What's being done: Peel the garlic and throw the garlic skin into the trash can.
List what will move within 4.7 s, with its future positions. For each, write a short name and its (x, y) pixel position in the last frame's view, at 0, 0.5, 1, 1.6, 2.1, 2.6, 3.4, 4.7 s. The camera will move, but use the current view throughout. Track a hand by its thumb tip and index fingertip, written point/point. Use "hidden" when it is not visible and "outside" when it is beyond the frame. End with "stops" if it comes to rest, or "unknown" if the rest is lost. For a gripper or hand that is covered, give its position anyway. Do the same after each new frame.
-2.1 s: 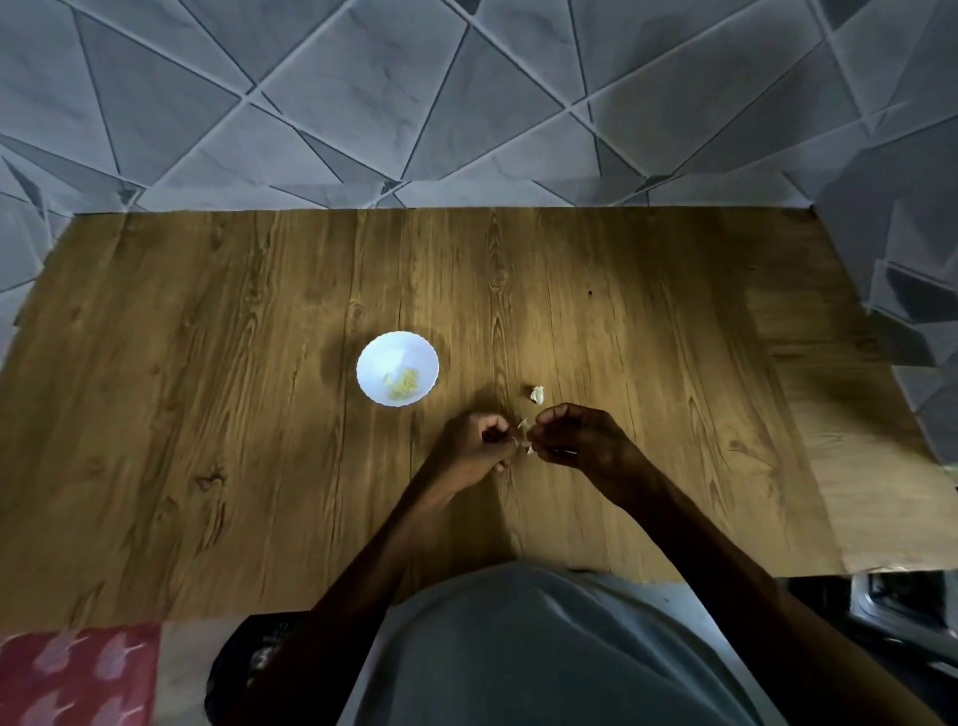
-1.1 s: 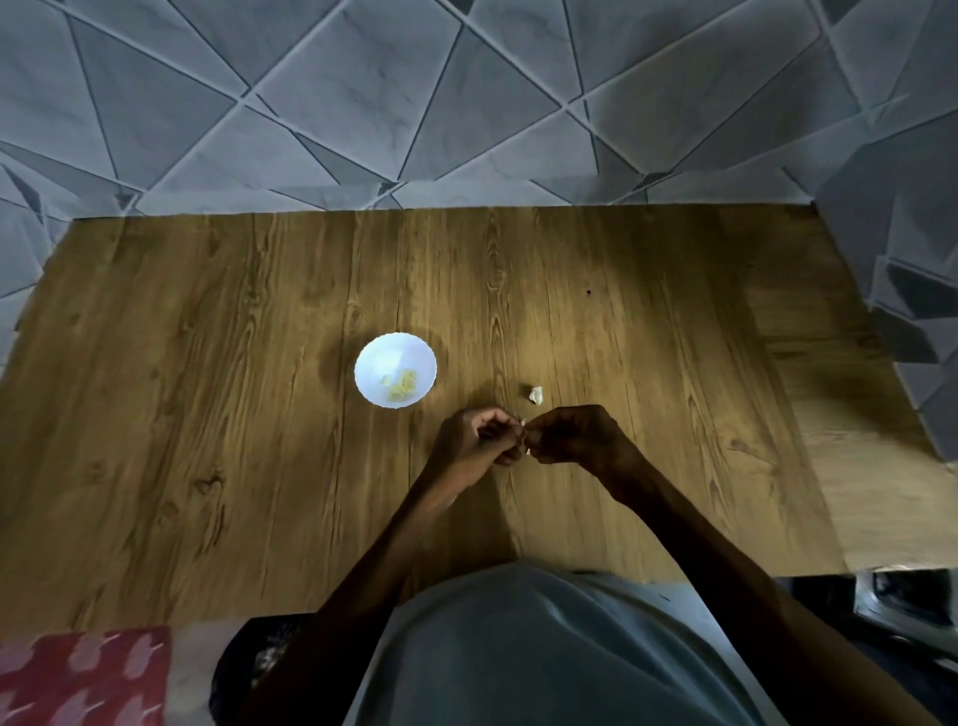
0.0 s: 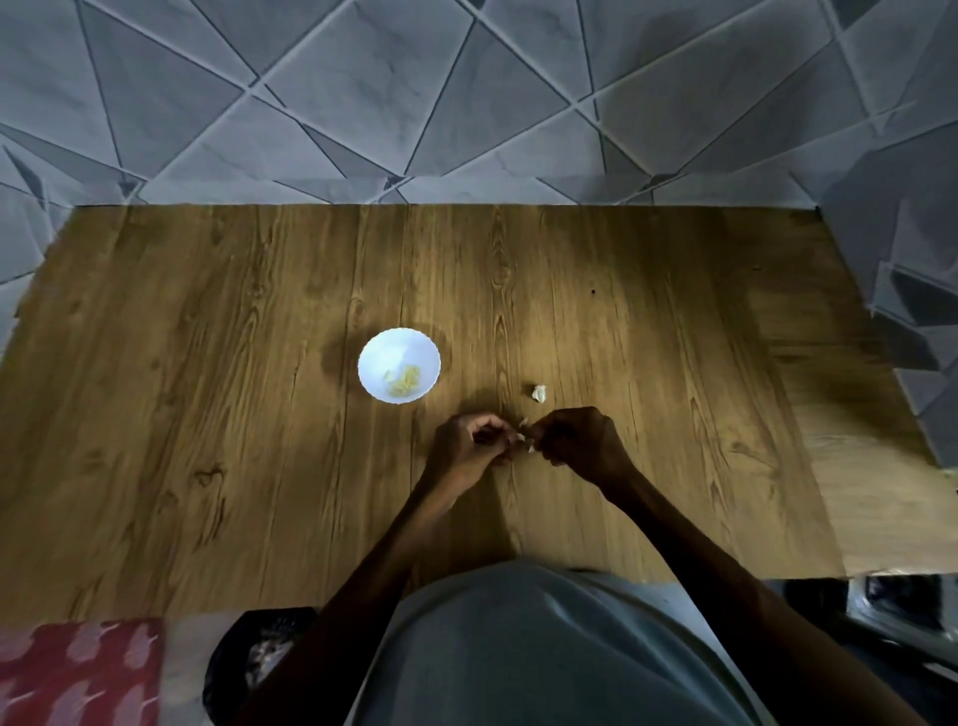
left hand: (515, 439)/(519, 436) (518, 438)/(524, 434) (517, 427)/(523, 426) (515, 429)/(530, 432) (523, 439)/(527, 441) (517, 433)/(525, 423) (517, 418)/(524, 419) (523, 431)/(520, 426)
right hand: (541, 434)/(536, 436) (543, 438)/(534, 438) (546, 434)/(537, 433) (532, 429)/(524, 419) (549, 429)/(536, 425) (544, 421)/(533, 437) (542, 424)/(532, 421) (537, 432)/(524, 431)

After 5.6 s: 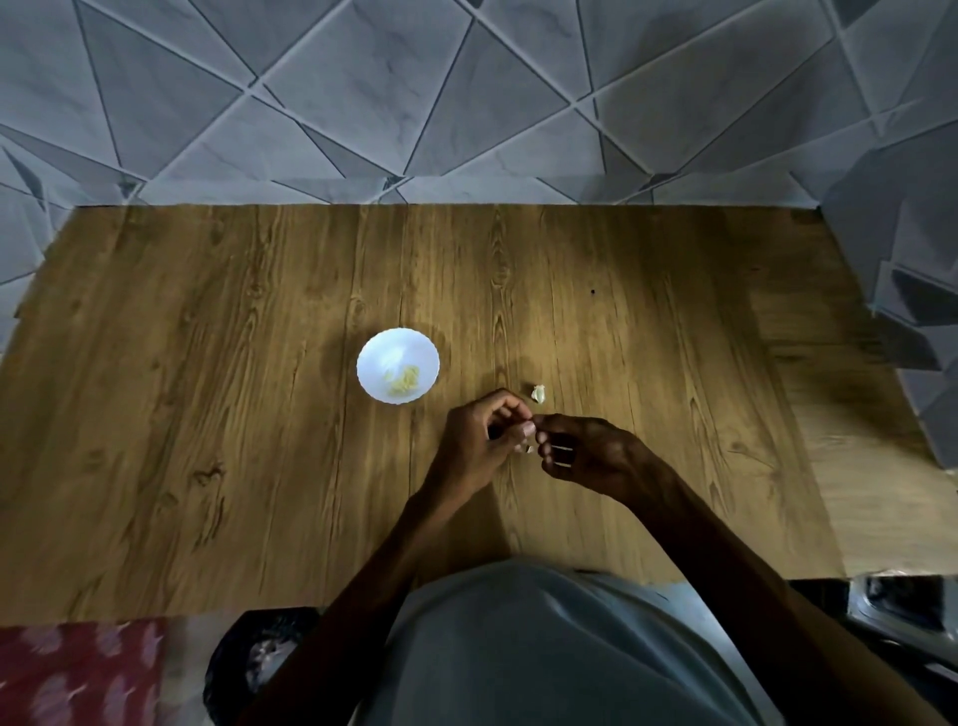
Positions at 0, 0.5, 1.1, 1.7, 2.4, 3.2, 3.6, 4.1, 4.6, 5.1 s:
small garlic clove: (534, 424) (530, 418) (522, 421) (522, 417) (523, 417) (494, 422) (489, 421) (501, 423) (509, 428) (478, 413)
left hand: (531, 422)/(528, 418) (525, 420)/(526, 413) (519, 422)/(521, 423) (516, 419)/(523, 429) (516, 418)/(520, 416) (492, 422)/(498, 419) (484, 429)/(495, 421) (495, 423)/(503, 419) (490, 432)/(494, 425) (476, 446)/(476, 441)
right hand: (535, 426)/(526, 427) (535, 424)/(527, 420) (535, 427)/(527, 422) (536, 422)/(527, 416) (529, 421)/(523, 414) (546, 430)/(537, 427) (531, 435)/(522, 421) (514, 425)/(505, 414) (515, 427)/(514, 424) (485, 407)/(480, 404)

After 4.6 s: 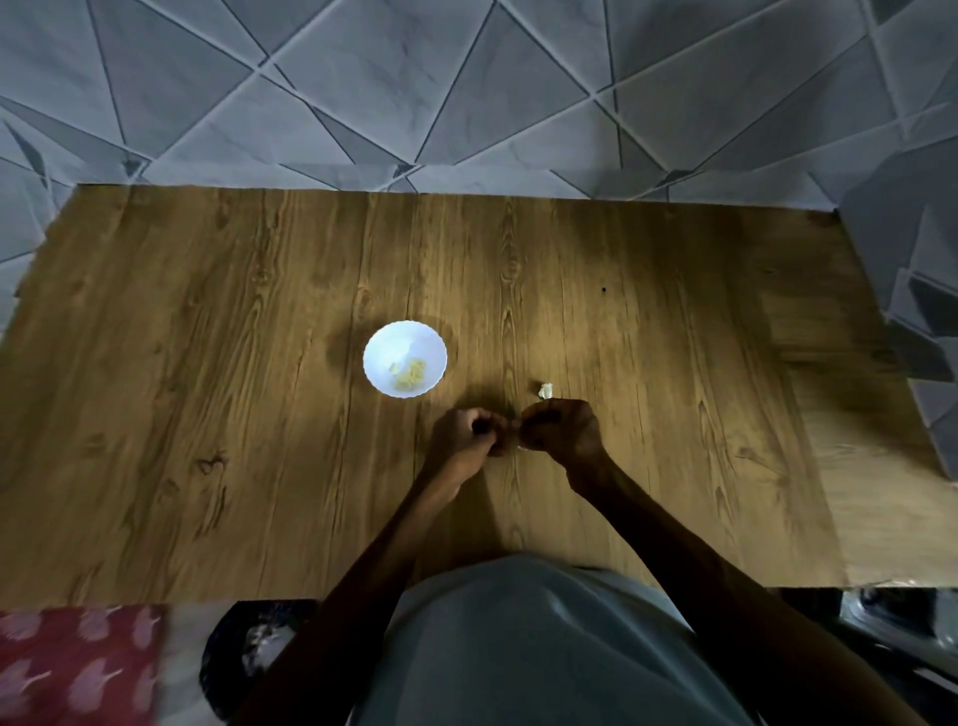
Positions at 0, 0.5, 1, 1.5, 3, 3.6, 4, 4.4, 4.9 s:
small garlic clove: (515, 425) (484, 409) stops
garlic skin scraps: (528, 447) (528, 447) (483, 445) (438, 444) (448, 447) (392, 471) (403, 484) (423, 506) (429, 539)
left hand: (496, 429)/(500, 422) (481, 443)/(481, 437) (447, 436)/(470, 427) (452, 458)/(455, 443) (452, 426)/(461, 424) (383, 449)/(404, 439) (394, 460)/(413, 449) (412, 479)/(427, 469) (419, 513)/(435, 501)
right hand: (522, 426)/(521, 422) (492, 404)/(487, 401) (547, 441)/(532, 412) (480, 455)/(479, 451) (459, 436)/(445, 436) (474, 466)/(460, 466) (514, 464)/(487, 468) (450, 497)/(436, 500) (509, 473)/(495, 469)

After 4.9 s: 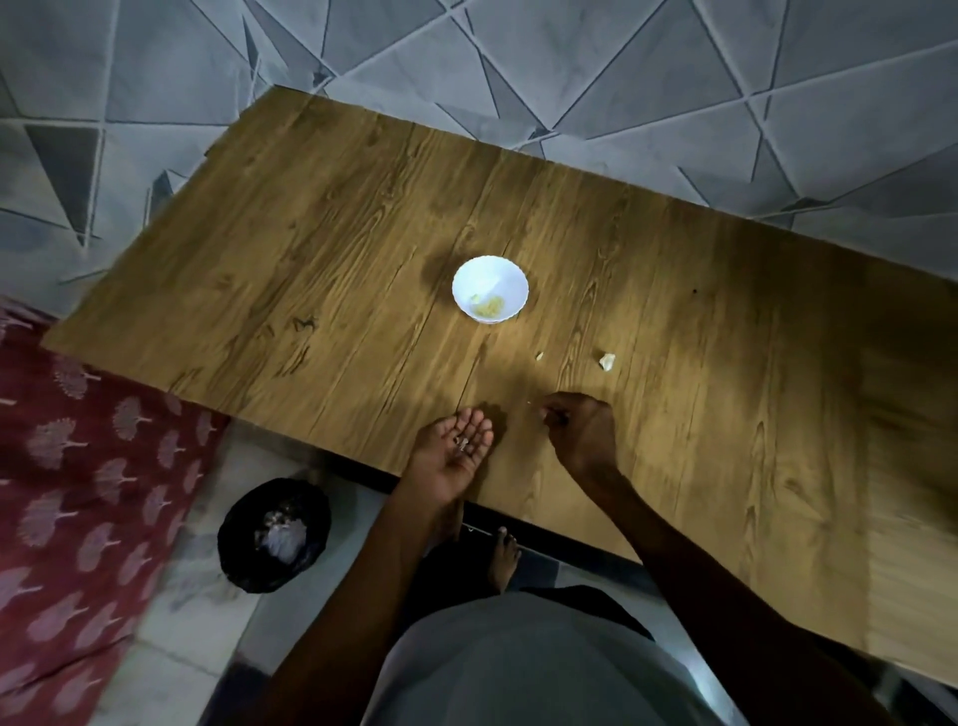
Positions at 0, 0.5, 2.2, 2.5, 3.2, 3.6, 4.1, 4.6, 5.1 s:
garlic skin scraps: (461, 442) (460, 433) (245, 533) (210, 524) hidden hidden hidden hidden hidden
left hand: (458, 422)/(476, 414) (457, 415)/(476, 407) (220, 544)/(250, 527) (211, 538)/(224, 533) (181, 463)/(191, 453) (430, 391)/(444, 388) (535, 353)/(546, 354) (480, 285)/(492, 294) (572, 351)/(580, 347)
right hand: (550, 416)/(538, 408) (532, 419)/(538, 379) unknown

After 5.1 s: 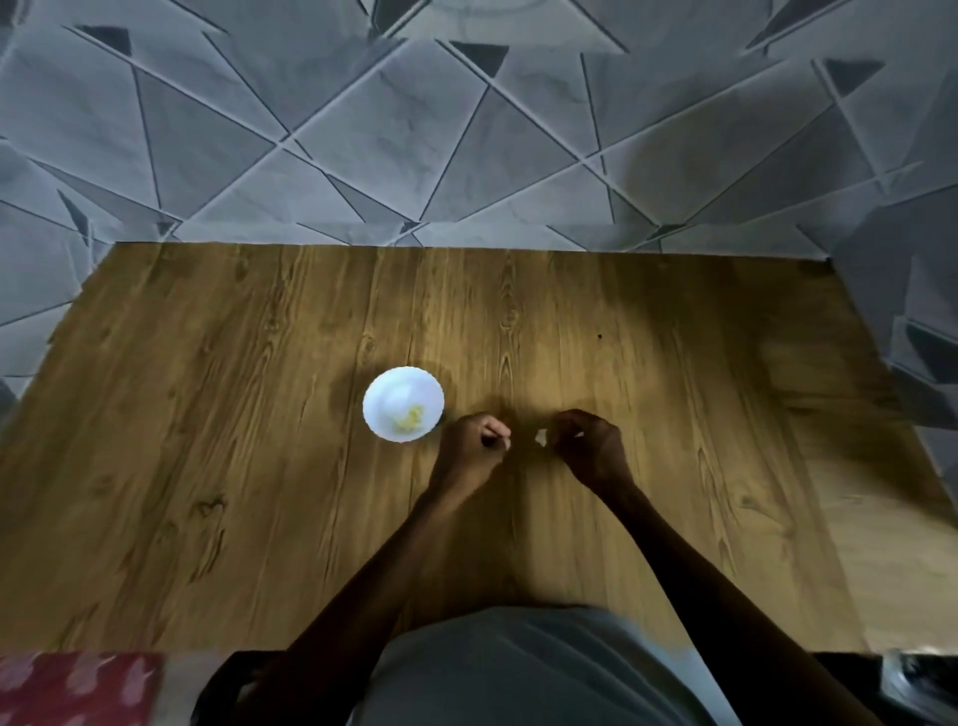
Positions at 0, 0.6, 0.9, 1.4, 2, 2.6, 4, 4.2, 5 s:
unpeeled garlic clove: hidden hidden hidden hidden (522, 448) (529, 455) hidden hidden (526, 497)
left hand: (504, 443)/(511, 437) (534, 445)/(538, 433) (548, 441)/(543, 432) (543, 435)/(541, 430) (518, 458)/(520, 454) (525, 469)/(529, 459) (497, 513)/(479, 449) (505, 513)/(480, 450) (520, 496)/(522, 488)
right hand: (555, 436)/(551, 428) (547, 440)/(545, 428) (556, 440)/(551, 425) (551, 440)/(551, 430) (543, 435)/(539, 432) (537, 455)/(531, 454) (532, 485)/(531, 479) (534, 470)/(534, 455) (526, 503)/(532, 485)

